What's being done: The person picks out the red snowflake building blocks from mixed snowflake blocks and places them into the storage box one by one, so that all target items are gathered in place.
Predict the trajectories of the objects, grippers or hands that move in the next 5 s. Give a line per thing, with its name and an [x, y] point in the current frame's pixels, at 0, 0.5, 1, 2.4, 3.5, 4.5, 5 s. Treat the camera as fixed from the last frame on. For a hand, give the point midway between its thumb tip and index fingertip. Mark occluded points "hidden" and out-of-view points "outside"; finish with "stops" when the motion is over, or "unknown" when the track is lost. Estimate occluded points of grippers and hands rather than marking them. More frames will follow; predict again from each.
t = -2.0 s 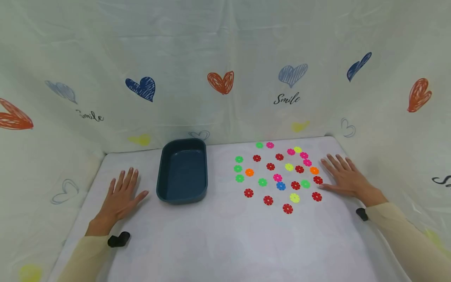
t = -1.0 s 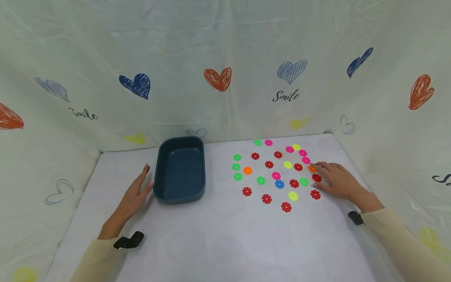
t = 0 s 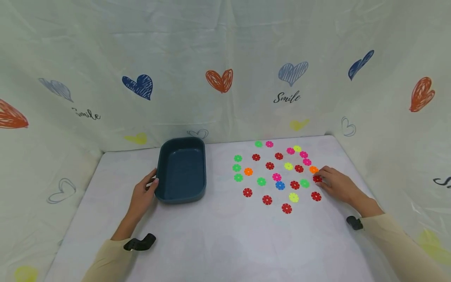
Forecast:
red snowflake block: [317, 179] [317, 179] [317, 179] [306, 172] [250, 163] [203, 155] [188, 152]
right hand: [317, 184] [316, 183] [317, 182] [307, 172] [250, 164] [202, 155] [187, 152]

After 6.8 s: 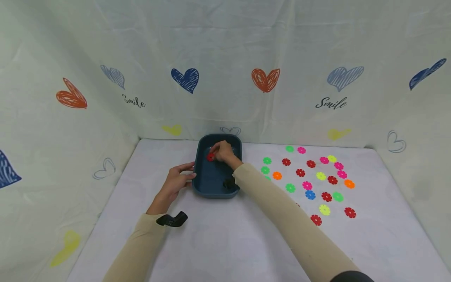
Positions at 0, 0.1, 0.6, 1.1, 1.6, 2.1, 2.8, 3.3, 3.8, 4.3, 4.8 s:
right hand: [210, 157] [211, 155] [212, 154] [212, 150] [225, 151] [247, 161] [269, 183] [277, 190] [274, 193] [271, 195] [269, 196]

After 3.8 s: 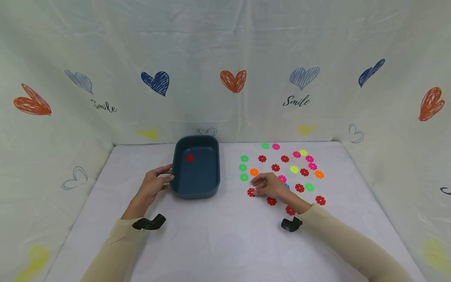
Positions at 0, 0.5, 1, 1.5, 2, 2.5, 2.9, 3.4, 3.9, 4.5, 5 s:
red snowflake block: [252, 192] [250, 193] [250, 193] [249, 193] [248, 194] [239, 176] [229, 165] [216, 159] [207, 151] [197, 149] [191, 156]
right hand: [251, 189] [248, 191] [246, 192] [246, 194] [246, 194] [239, 176] [228, 165] [215, 158] [205, 151] [195, 149] [190, 156]

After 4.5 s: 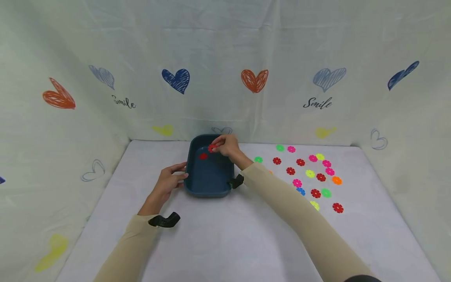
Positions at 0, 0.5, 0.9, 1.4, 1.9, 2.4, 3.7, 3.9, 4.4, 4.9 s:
red snowflake block: [212, 148] [206, 155] [203, 160] stops
right hand: [210, 148] [205, 155] [202, 160] [201, 164] [203, 161] [202, 163] [212, 154] [220, 156] [240, 167] [264, 179]

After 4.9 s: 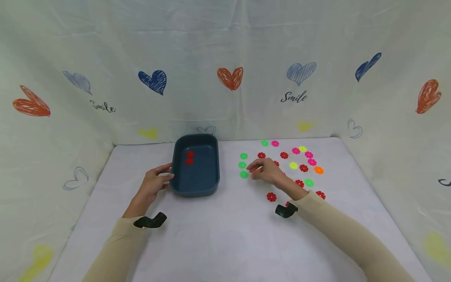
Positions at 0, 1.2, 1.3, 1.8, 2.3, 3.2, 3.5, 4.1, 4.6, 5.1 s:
red snowflake block: [271, 197] [272, 197] [271, 197] [271, 197] [271, 197] [250, 175] [243, 171] [225, 162] [211, 159] [201, 158]
right hand: [248, 174] [267, 195] [267, 196] [268, 200] [269, 198] [251, 175] [243, 171] [224, 162] [209, 158] [199, 158]

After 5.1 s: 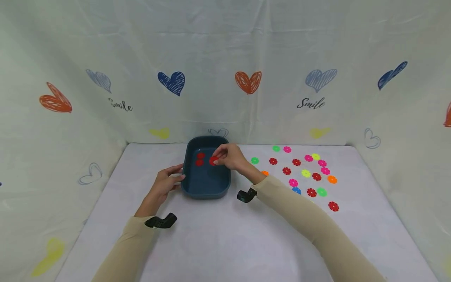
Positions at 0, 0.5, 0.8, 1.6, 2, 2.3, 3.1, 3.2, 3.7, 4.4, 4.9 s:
red snowflake block: [214, 161] [206, 159] [202, 160] [197, 163] [197, 166] [198, 168] stops
right hand: [211, 161] [204, 160] [201, 160] [196, 163] [197, 165] [197, 167] [198, 169] [197, 169] [198, 170] [197, 168] [204, 159]

